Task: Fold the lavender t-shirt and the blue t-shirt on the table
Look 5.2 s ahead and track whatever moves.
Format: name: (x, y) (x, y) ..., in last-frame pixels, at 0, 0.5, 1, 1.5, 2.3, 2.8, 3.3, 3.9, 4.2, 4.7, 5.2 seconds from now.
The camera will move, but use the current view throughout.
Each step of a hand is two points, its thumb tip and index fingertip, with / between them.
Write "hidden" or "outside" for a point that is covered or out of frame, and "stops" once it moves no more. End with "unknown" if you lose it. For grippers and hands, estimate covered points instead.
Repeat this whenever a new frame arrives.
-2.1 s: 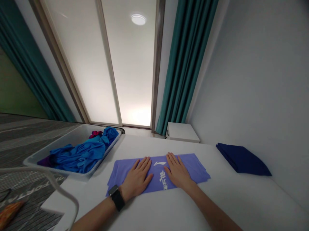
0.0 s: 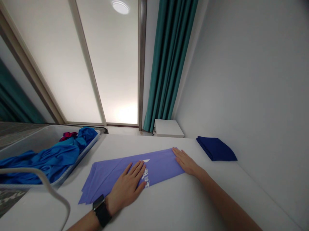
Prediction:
lavender t-shirt: (137, 172) (137, 172) (137, 172) (137, 172) (135, 173) (135, 172) (135, 172) (135, 172) (141, 170) (143, 174) (142, 178)
right hand: (176, 158)/(172, 150) (176, 157)/(173, 149) (188, 162)/(186, 166) (188, 170)/(187, 172) (188, 171)/(187, 172) (186, 167)/(179, 161) (182, 161)/(176, 153) (178, 157)/(174, 151) (169, 158)/(173, 150) (164, 156)/(167, 148) (158, 158)/(163, 150)

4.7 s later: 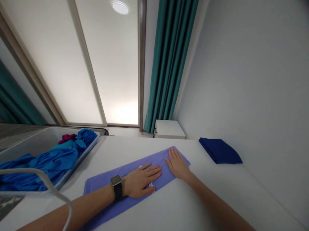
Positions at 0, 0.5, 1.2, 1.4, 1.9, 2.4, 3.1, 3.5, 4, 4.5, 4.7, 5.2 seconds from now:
lavender t-shirt: (144, 178) (143, 182) (147, 182) (146, 182) (150, 179) (152, 181) (149, 185) (150, 182) (149, 184) stops
left hand: (155, 191)/(165, 175) (134, 197)/(151, 178) (142, 198)/(152, 175) (137, 198)/(150, 177) (146, 197)/(151, 175) (151, 197)/(152, 177) (143, 169)/(146, 157) (141, 160)/(144, 150) (141, 167)/(144, 154) unknown
right hand: (166, 159)/(168, 150) (160, 161)/(164, 152) (157, 154)/(161, 147) (156, 156)/(162, 149) (151, 152)/(154, 144) (148, 158)/(152, 148) (146, 166)/(148, 154) (145, 173)/(147, 160) (143, 187)/(145, 168) (144, 188)/(146, 170) (147, 186)/(147, 169) (149, 188)/(147, 171)

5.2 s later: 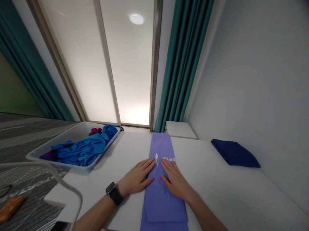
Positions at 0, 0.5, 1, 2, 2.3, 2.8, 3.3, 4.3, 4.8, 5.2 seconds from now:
lavender t-shirt: (161, 175) (161, 175) (162, 176) (162, 174) (163, 173) (162, 171) (163, 170) (162, 169) (162, 159) (161, 159)
left hand: (153, 179)/(157, 163) (152, 185)/(158, 167) (150, 203)/(157, 178) (151, 209)/(155, 214) (152, 222)/(154, 214) (153, 213)/(159, 203) (152, 192)/(154, 194) (155, 189)/(152, 195) (156, 154)/(154, 157) (154, 156)/(153, 156)
right hand: (162, 177)/(160, 163) (162, 182)/(159, 167) (165, 207)/(161, 186) (164, 224)/(164, 213) (165, 221)/(165, 216) (166, 202)/(165, 204) (167, 219)/(163, 195) (169, 194)/(170, 199) (165, 157)/(166, 160) (165, 159)/(165, 158)

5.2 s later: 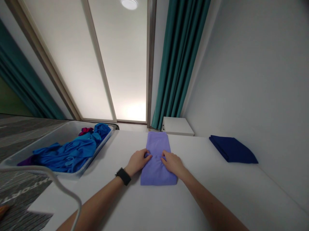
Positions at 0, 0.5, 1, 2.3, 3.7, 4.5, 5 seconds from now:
left hand: (150, 157)/(150, 156) (147, 160)/(148, 161) (146, 154)/(147, 156) (143, 154)/(146, 154) (160, 174)/(160, 161) stops
right hand: (163, 159)/(162, 157) (164, 162)/(163, 161) (164, 158)/(163, 159) (164, 157)/(164, 158) (165, 157)/(164, 156) (177, 175)/(174, 168) (174, 174)/(171, 167)

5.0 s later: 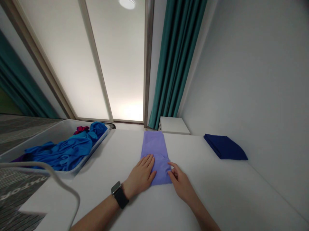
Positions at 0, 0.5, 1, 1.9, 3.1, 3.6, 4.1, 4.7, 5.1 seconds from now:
left hand: (156, 172)/(156, 159) (155, 172)/(156, 159) (155, 172)/(156, 159) (135, 168)/(137, 165) (146, 172)/(145, 166) (143, 173)/(144, 169) (141, 176)/(144, 172) (153, 172)/(153, 158) (152, 174)/(152, 159)
right hand: (169, 171)/(167, 164) (171, 174)/(167, 165) (164, 169)/(160, 157) (158, 169)/(159, 158) (148, 166)/(147, 155) (148, 166)/(147, 156) (147, 167)/(147, 156) (154, 167)/(155, 156) (153, 168)/(155, 156)

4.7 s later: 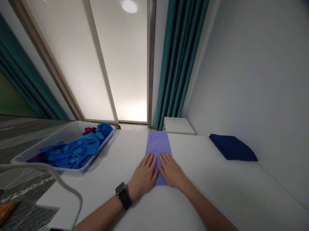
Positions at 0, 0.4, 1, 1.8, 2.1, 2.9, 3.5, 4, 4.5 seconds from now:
lavender t-shirt: (158, 158) (158, 158) (157, 168) (157, 169) (158, 169) (158, 170) (158, 168) stops
left hand: (158, 171)/(158, 158) (157, 173)/(157, 159) (154, 188)/(156, 171) (146, 161)/(145, 165) (147, 166)/(145, 167) (146, 166)/(148, 166) (146, 162)/(147, 164) (160, 188)/(164, 168) (158, 187)/(162, 168)
right hand: (159, 166)/(159, 155) (158, 167)/(159, 156) (157, 183)/(158, 168) (162, 166)/(162, 165) (164, 166)/(165, 166) (166, 166)/(166, 168) (168, 166)/(164, 165) (168, 165)/(164, 165) (167, 172)/(160, 163)

